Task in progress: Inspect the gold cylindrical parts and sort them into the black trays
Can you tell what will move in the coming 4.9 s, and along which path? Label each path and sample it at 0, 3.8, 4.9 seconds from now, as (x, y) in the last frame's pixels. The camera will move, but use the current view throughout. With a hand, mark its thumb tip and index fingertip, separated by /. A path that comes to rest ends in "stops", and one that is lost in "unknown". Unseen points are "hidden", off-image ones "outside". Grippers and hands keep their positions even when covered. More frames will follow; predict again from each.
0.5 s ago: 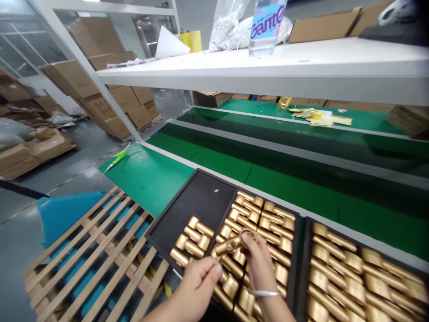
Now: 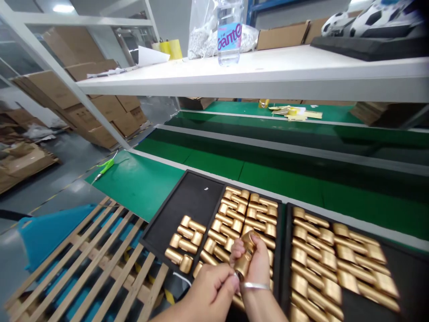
white charging cable: (184, 279) (180, 255) (172, 274)
left hand: (234, 277)/(232, 296) (179, 255)/(181, 273) (217, 261)/(217, 280)
right hand: (253, 232)/(250, 244) (233, 229)/(239, 224) unknown

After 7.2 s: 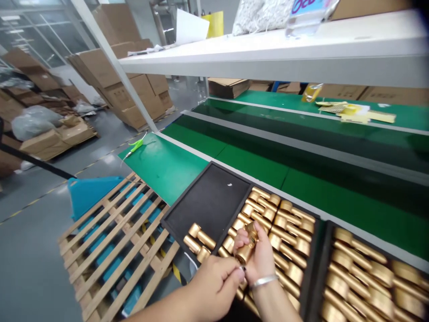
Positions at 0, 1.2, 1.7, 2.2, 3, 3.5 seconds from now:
gold handheld mini fan: (202, 236) (202, 236) (202, 236) (202, 236) (240, 243) (258, 260)
white charging cable: (192, 262) (206, 289) (216, 276) (188, 259) (185, 257) (198, 269)
left hand: (240, 272)/(235, 291) outside (261, 299)/(252, 321) (214, 272)/(209, 291) (226, 260)/(221, 279) (248, 283)/(238, 301)

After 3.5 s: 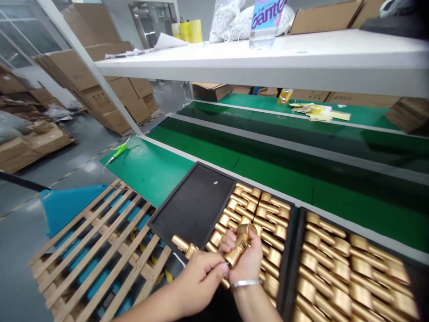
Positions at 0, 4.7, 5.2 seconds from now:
white charging cable: (180, 260) (238, 265) (214, 250)
left hand: (225, 266)/(217, 284) (241, 262)/(233, 282) (213, 246)/(210, 265)

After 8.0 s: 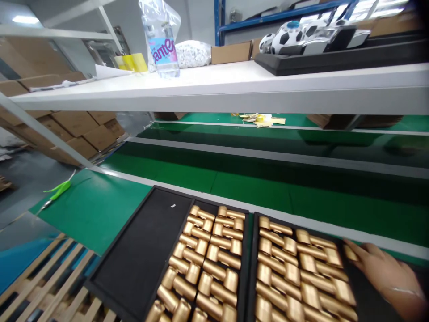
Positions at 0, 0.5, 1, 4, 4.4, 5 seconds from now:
gold handheld mini fan: (202, 213) (199, 213) (154, 242) hidden hidden hidden
gold handheld mini fan: hidden hidden hidden (199, 226) (193, 255) (181, 288)

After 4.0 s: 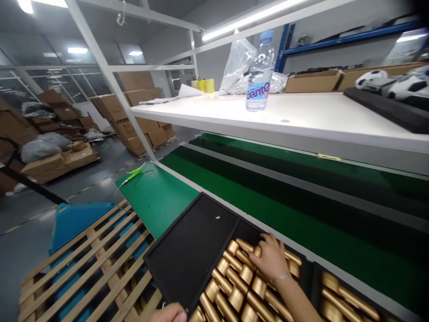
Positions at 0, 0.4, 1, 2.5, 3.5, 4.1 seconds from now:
gold handheld mini fan: (249, 248) (265, 280) (260, 309) hidden hidden hidden
gold handheld mini fan: (239, 254) (239, 254) (239, 254) (239, 254) (247, 284) (258, 306)
white charging cable: hidden (166, 316) outside outside outside outside
right hand: (251, 249)/(256, 248) (276, 270)/(275, 270) (267, 279)/(261, 297) unknown

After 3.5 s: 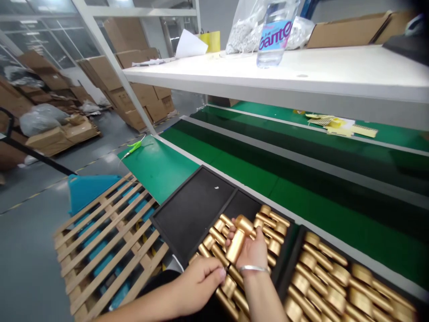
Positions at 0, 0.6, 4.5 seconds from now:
gold handheld mini fan: (239, 239) (246, 254) hidden
white charging cable: (178, 263) (177, 270) (170, 267)
left hand: (227, 270)/(218, 288) (228, 269)/(226, 291) (215, 274)/(216, 292)
right hand: (253, 224)/(237, 223) (261, 237)/(246, 239) unknown

